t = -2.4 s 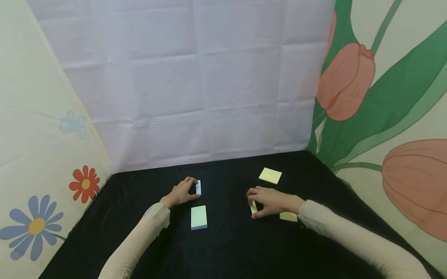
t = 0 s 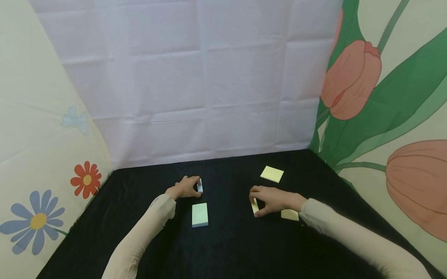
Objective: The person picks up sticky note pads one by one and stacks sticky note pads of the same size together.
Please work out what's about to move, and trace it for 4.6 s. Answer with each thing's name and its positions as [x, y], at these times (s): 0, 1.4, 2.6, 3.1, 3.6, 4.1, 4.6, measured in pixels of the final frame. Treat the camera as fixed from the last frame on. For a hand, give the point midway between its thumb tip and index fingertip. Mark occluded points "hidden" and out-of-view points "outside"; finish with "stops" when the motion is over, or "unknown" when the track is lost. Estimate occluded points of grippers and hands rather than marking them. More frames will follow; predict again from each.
narrow yellow sticky note pad: [254, 205] [253, 205] [251, 205] [249, 205] [244, 206] [239, 208] [235, 208]
right hand: [263, 212] [260, 208] [258, 209] [256, 209] [250, 211] [245, 213] [241, 214]

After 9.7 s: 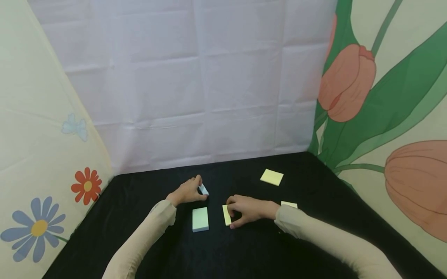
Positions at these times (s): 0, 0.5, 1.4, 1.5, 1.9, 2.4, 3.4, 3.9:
narrow blue sticky note pad: [203, 189] [206, 190] [209, 193] [210, 193] [212, 195] [215, 196] [224, 203] [225, 205]
left hand: [214, 191] [216, 193] [219, 195] [220, 196] [222, 197] [224, 200] [233, 207] [234, 209]

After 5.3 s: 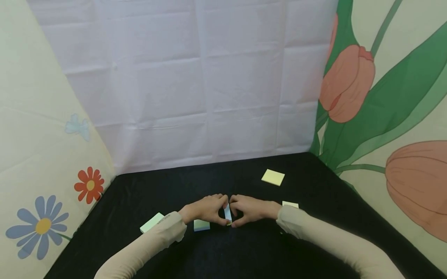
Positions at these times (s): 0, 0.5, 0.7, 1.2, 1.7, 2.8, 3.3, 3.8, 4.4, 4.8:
left hand: [236, 216] [237, 217] [237, 217] [238, 217] [237, 218] [233, 216] [227, 215] [219, 216] [210, 220] [205, 221]
right hand: [244, 222] [245, 222] [245, 222] [245, 222] [246, 222] [257, 215] [262, 215] [268, 215] [274, 215] [277, 215]

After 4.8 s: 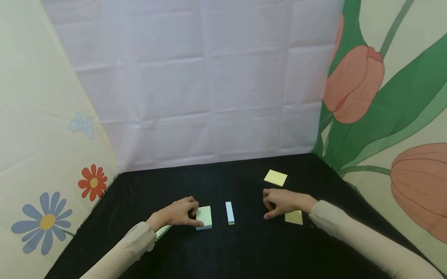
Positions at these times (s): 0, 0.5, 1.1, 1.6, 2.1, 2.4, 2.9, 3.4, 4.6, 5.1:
wide yellow sticky note pad: [293, 215] [293, 215] [294, 215] [294, 215] [293, 213] [291, 213] [288, 210] [287, 210] [284, 209] [283, 209]
right hand: [279, 216] [287, 218] [302, 221] [301, 222] [300, 219] [299, 218] [296, 215] [294, 216] [291, 215] [289, 216]

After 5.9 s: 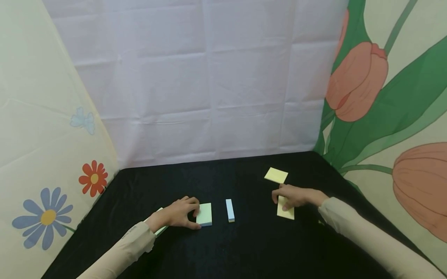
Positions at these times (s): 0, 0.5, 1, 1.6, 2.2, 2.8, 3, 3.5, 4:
wide yellow sticky note pad: [286, 208] [285, 209] [286, 208] [282, 209] [279, 204] [273, 201] [272, 202] [264, 204] [258, 203]
right hand: [288, 208] [288, 205] [290, 206] [287, 204] [284, 194] [279, 190] [277, 192] [270, 194] [263, 193]

